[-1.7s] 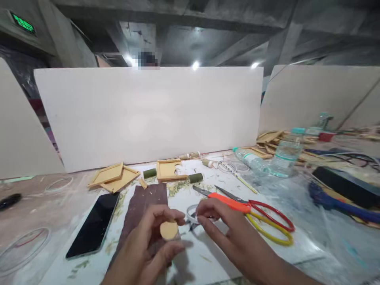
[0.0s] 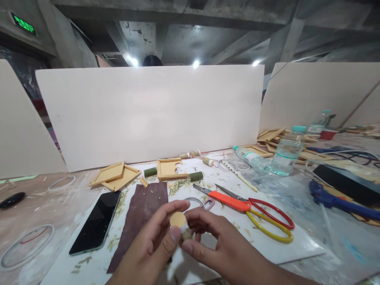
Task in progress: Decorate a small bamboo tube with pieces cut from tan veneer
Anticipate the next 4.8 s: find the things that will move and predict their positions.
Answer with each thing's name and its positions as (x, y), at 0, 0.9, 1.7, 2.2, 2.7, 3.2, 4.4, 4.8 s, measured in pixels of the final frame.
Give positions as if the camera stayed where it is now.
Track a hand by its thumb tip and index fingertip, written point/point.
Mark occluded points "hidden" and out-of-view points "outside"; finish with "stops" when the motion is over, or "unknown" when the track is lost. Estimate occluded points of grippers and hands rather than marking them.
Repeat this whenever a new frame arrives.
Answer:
short bamboo tube with tan cap: (180, 226) (186, 227) (178, 224) (176, 219) (178, 216) (181, 217) (178, 222) (182, 219)
left hand: (179, 220)/(181, 203) (181, 217)/(183, 215) (171, 216)/(176, 201) (170, 217)/(175, 203) (173, 214)/(175, 202) (174, 222)/(177, 210) (174, 220)/(177, 212) (175, 220)/(177, 209)
right hand: (184, 243)/(179, 226) (187, 237)/(187, 223) (174, 234)/(174, 225) (176, 219)/(176, 216) (179, 225)/(174, 209) (184, 226)/(178, 215) (181, 230)/(177, 218) (184, 230)/(180, 219)

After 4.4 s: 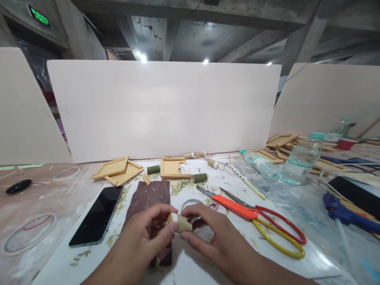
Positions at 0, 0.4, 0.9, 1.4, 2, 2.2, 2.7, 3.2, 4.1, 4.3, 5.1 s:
short bamboo tube with tan cap: (180, 223) (184, 221) (184, 228) (182, 218) (170, 219) (172, 223) (172, 221) (183, 232) (182, 237) stops
thin white tape roll: (192, 208) (192, 208) (192, 208) (192, 208) (193, 215) (191, 197) (187, 195) (198, 186) stops
pink thread snips: (213, 207) (213, 207) (213, 207) (213, 207) (199, 220) (192, 205) (197, 207) stops
left hand: (177, 222)/(180, 214) (178, 222)/(181, 210) (182, 233)/(189, 212) (174, 223)/(179, 210) (171, 219)/(172, 203) (173, 225)/(175, 208) (172, 219)/(172, 206) (187, 239)/(193, 220) (135, 204)/(138, 207) (185, 266)/(185, 211) (119, 199)/(113, 204)
right hand: (184, 233)/(179, 220) (187, 233)/(183, 221) (189, 237)/(180, 216) (193, 230)/(187, 214) (204, 228)/(195, 217) (196, 207)/(194, 207) (195, 199)/(191, 204) (206, 198)/(202, 202) (199, 199)/(197, 205) (200, 207)/(196, 212) (202, 204)/(198, 210)

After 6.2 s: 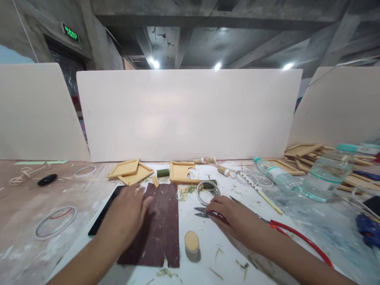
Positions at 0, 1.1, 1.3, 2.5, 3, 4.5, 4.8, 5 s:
short bamboo tube with tan cap: (192, 245) (192, 245) (192, 245) (193, 240) (189, 234) (186, 226) (180, 216) (180, 215)
left hand: (150, 200)/(148, 194) (191, 249)/(193, 217) (137, 193)/(128, 180) (190, 261)/(204, 248) (187, 242)/(199, 226) (189, 231)/(189, 217) (183, 220)/(181, 204) (182, 219)/(180, 208)
right hand: (212, 213)/(208, 218) (214, 214)/(211, 215) (214, 214)/(212, 216) (214, 214)/(212, 216) (205, 219)/(201, 212) (197, 251)/(194, 224) (228, 190)/(219, 191) (228, 189)/(225, 194)

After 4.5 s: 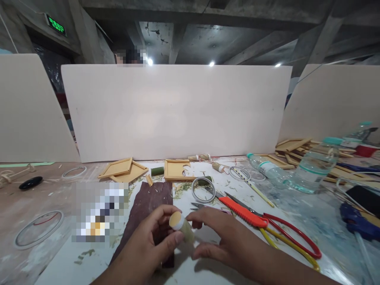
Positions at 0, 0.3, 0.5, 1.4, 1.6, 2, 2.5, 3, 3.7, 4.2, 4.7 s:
short bamboo tube with tan cap: (180, 226) (174, 216) (174, 215) (183, 230) (183, 229) (172, 220) (172, 218) (173, 219) (180, 231) (174, 214) (186, 232)
pink thread snips: (207, 208) (207, 208) (207, 208) (213, 215) (214, 216) (200, 206) (199, 205) (203, 213) (209, 208) (214, 210) (221, 214)
left hand: (184, 231)/(183, 216) (177, 220)/(175, 203) (176, 219)/(174, 207) (184, 236)/(188, 221) (184, 235)/(186, 218) (175, 227)/(176, 209) (174, 211)/(179, 222) (178, 220)/(179, 210) (181, 226)/(182, 222) (173, 207)/(173, 213) (185, 225)/(184, 230)
right hand: (192, 251)/(189, 224) (222, 187)/(214, 188) (223, 186)/(219, 191) (216, 220)/(217, 217) (218, 218)/(220, 217) (196, 216)/(201, 221) (192, 211)/(201, 225) (191, 216)/(199, 231) (207, 214)/(204, 209) (199, 225)/(194, 206) (193, 242)/(186, 211)

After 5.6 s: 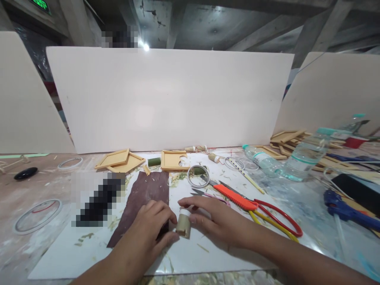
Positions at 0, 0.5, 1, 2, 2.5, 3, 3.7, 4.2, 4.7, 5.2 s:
orange utility knife: (232, 196) (232, 196) (232, 196) (232, 196) (232, 196) (232, 196) (221, 187) (229, 182) (224, 168) (225, 165)
tan veneer panel with cutouts: (173, 161) (173, 161) (173, 161) (173, 161) (173, 161) (173, 161) (176, 160) (175, 147) (192, 168) (194, 193)
small tan veneer strip: (147, 169) (147, 169) (147, 169) (147, 169) (147, 174) (150, 176) (155, 179) stops
left hand: (179, 232)/(178, 229) (177, 224)/(176, 236) (172, 214)/(174, 226) (168, 159)/(169, 154) (149, 176)/(153, 169) (155, 191)/(158, 182) (174, 170)/(176, 163) (168, 155)/(168, 149) (190, 187)/(190, 193) (194, 174)/(191, 152)
right hand: (190, 216)/(179, 203) (185, 213)/(180, 205) (190, 204)/(185, 204) (193, 212)/(190, 219) (192, 216)/(189, 225) (190, 217)/(192, 228) (217, 187)/(217, 186) (230, 185)/(231, 180) (210, 170)/(209, 175) (212, 171)/(213, 176)

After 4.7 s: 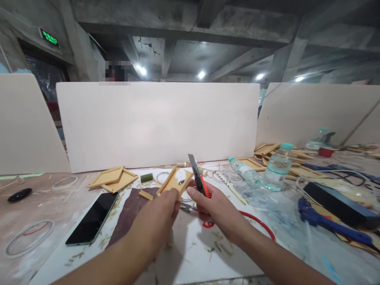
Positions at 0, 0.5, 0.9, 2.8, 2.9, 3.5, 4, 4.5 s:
orange utility knife: (200, 184) (201, 181) (208, 176) (231, 195) stops
red and yellow scissors: (249, 220) (249, 220) (249, 220) (214, 219) (223, 222) (229, 236) (226, 239) (225, 244)
tan veneer panel with cutouts: (176, 184) (175, 206) (138, 251) (146, 244) (147, 245) (150, 242) (157, 242) (154, 252)
left hand: (175, 201)/(175, 207) (177, 189)/(175, 170) (166, 207)/(165, 215) (145, 205)/(138, 215) (145, 206)/(138, 216) (145, 203)/(139, 217) (149, 205)/(144, 220) (152, 213)/(149, 226)
right hand: (188, 186)/(190, 190) (190, 187)/(192, 190) (204, 182)/(204, 185) (213, 211)/(211, 242) (214, 240)/(224, 243) (234, 246)/(230, 253) (233, 250)/(226, 260) (230, 256)/(228, 263)

